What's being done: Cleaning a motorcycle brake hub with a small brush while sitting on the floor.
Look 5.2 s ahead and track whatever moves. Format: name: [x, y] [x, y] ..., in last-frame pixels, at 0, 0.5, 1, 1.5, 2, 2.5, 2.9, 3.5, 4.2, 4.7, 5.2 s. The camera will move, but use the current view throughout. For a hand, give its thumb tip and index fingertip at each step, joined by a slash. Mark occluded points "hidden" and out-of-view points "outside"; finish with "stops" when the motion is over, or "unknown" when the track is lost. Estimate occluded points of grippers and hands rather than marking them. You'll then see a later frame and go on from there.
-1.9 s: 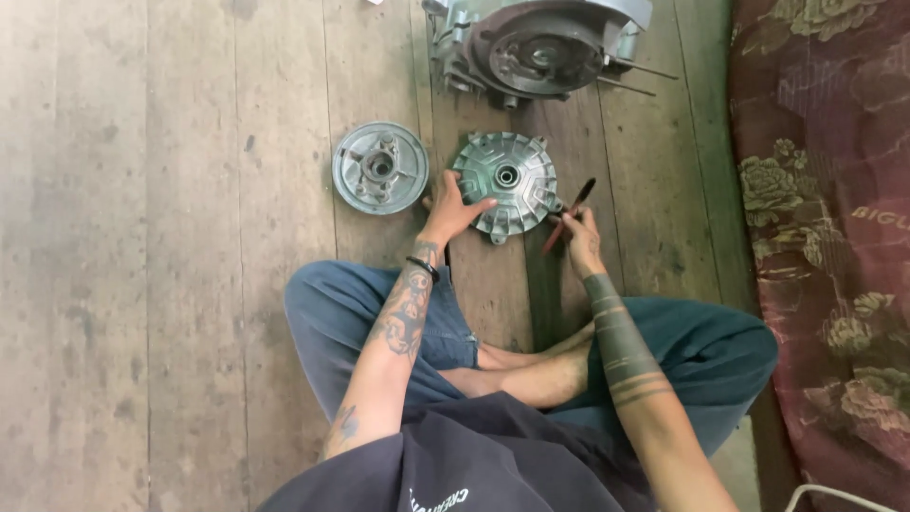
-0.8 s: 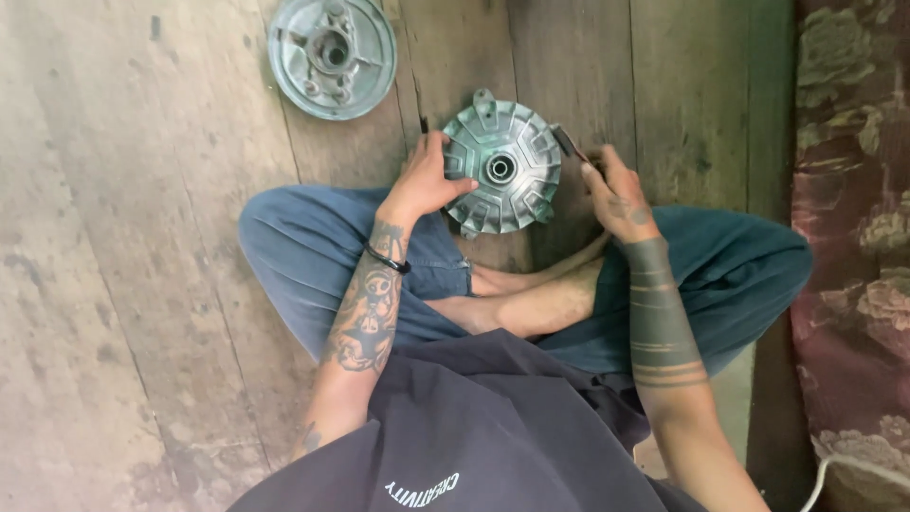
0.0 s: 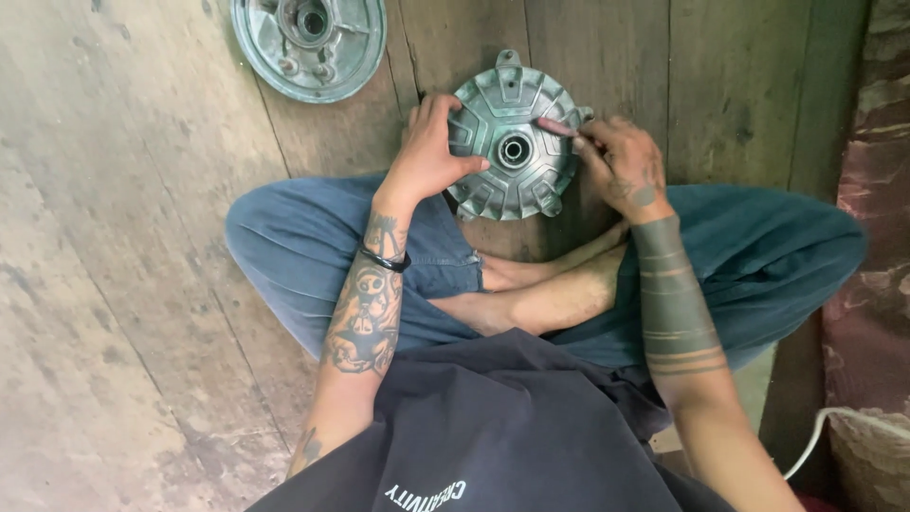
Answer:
small red-handled brush: [574, 134] [585, 127] [582, 125] [563, 144] [553, 158] [537, 166] [571, 121] [559, 122] [554, 124] [549, 132] [556, 121]
left hand: [478, 165]/[458, 108] [478, 169]/[457, 112] [478, 171]/[457, 113] [479, 170]/[459, 113] [519, 162]/[509, 99] [517, 139]/[518, 116] [476, 107]/[475, 95] [485, 126]/[482, 111] [485, 128]/[485, 116] [489, 124]/[488, 117] [495, 104]/[489, 99]
right hand: [580, 145]/[582, 135] [588, 137]/[592, 119] [590, 134]/[599, 128] [572, 154]/[577, 146] [574, 175]/[550, 151] [553, 183]/[529, 160] [589, 136]/[582, 120] [575, 138]/[572, 121] [570, 135]/[567, 124] [565, 144]/[562, 130] [574, 135]/[570, 129]

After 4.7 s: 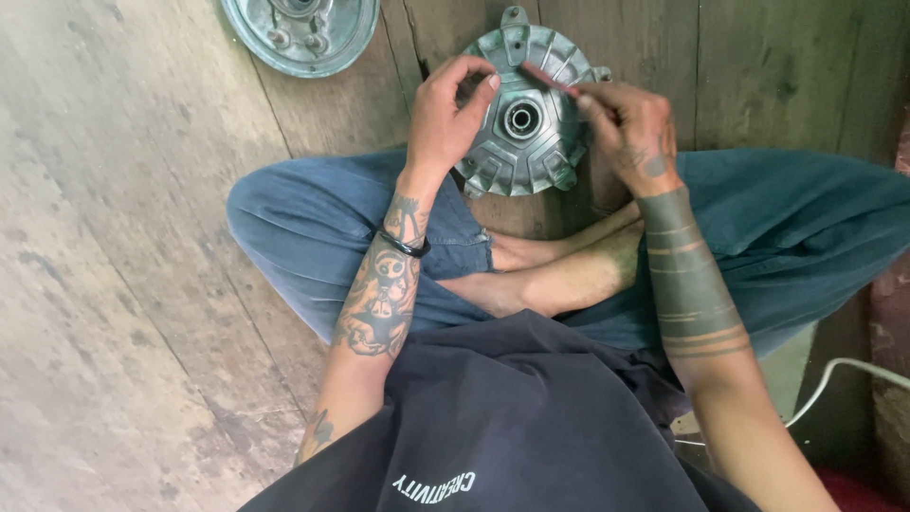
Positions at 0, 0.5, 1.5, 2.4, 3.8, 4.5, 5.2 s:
small red-handled brush: [564, 88] [573, 75] [581, 63] [581, 68] [567, 87] [580, 91] [572, 104]
left hand: [495, 83]/[493, 75] [500, 60]/[494, 54] [500, 69]/[492, 51] [496, 63]/[499, 50] [490, 66]/[498, 47] [481, 71]/[496, 45] [479, 65]/[498, 44]
right hand: [583, 102]/[580, 86] [593, 91]/[589, 83] [601, 79]/[604, 66] [603, 87]/[602, 68] [586, 101]/[583, 85] [602, 96]/[601, 88] [593, 111]/[597, 102]

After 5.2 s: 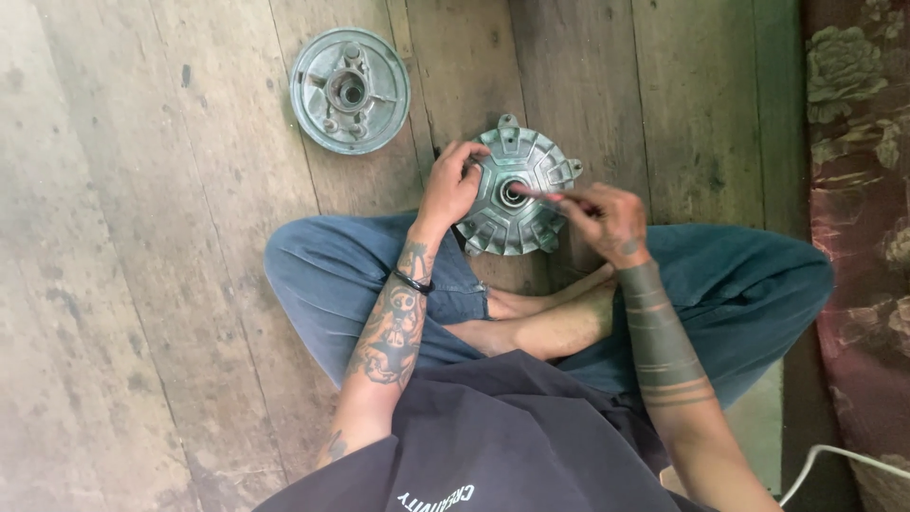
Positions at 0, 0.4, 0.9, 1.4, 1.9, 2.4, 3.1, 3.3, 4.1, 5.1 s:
small red-handled brush: [547, 196] [546, 191] [546, 193] [540, 187] [542, 183] [546, 178] [539, 189] [546, 182] [554, 171] [530, 190]
right hand: [563, 201]/[566, 195] [563, 196]/[562, 189] [560, 200]/[561, 193] [551, 197]/[554, 187] [554, 191]/[555, 183] [560, 188]/[560, 180] [554, 195]/[554, 186] [559, 189]/[562, 181] [566, 184]/[566, 171] [544, 200]/[546, 189]

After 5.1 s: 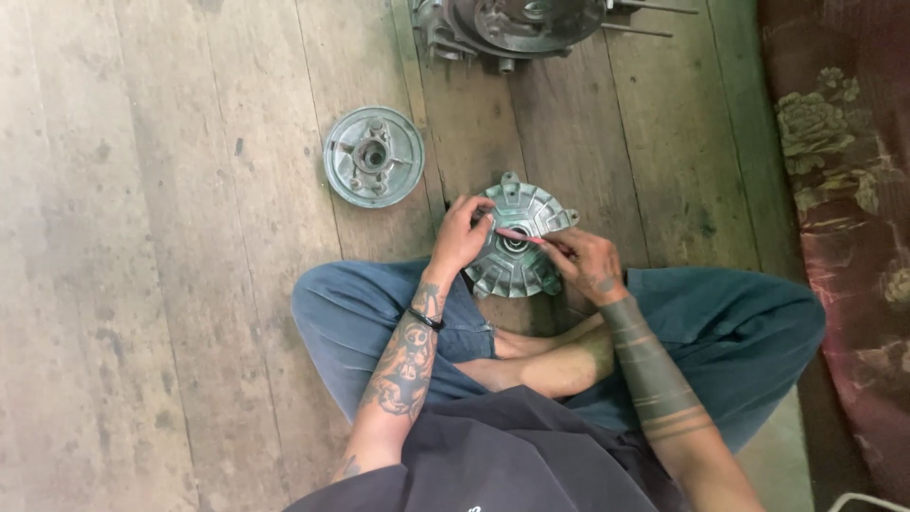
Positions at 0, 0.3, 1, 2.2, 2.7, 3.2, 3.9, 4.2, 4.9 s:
small red-handled brush: [530, 239] [531, 241] [548, 220] [545, 229] [540, 229] [523, 245] [549, 220] [533, 215] [527, 228]
right hand: [543, 248]/[545, 238] [547, 244]/[549, 236] [561, 230]/[565, 225] [556, 237]/[561, 234] [552, 236]/[559, 234] [535, 251]/[540, 246] [559, 230]/[564, 227] [548, 232]/[537, 216] [544, 246]/[533, 230]

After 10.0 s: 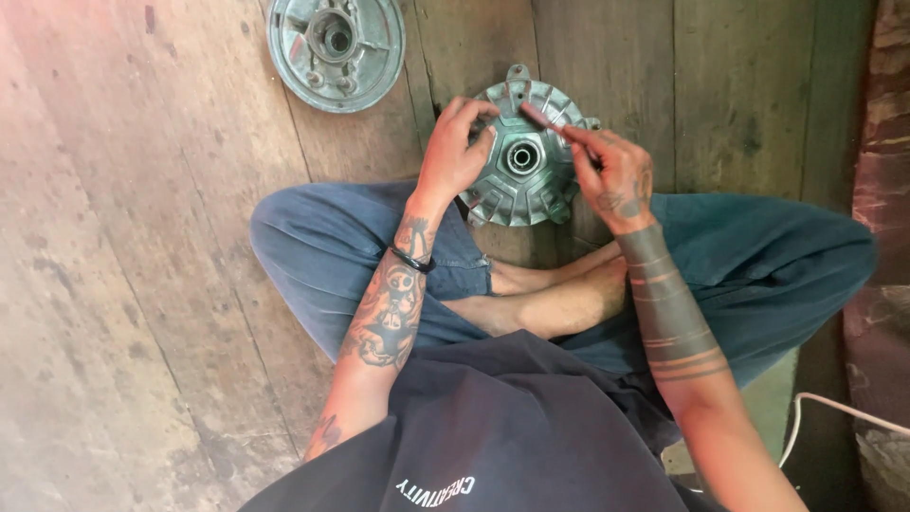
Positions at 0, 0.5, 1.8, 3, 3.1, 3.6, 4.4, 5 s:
small red-handled brush: [556, 128] [559, 128] [570, 120] [564, 126] [557, 129] [553, 136] [583, 122] [590, 117]
right hand: [578, 149]/[564, 134] [582, 148]/[567, 133] [595, 138]/[580, 121] [582, 143]/[573, 131] [579, 145]/[570, 133] [573, 151]/[565, 137] [596, 139]/[596, 125] [610, 140]/[606, 123]

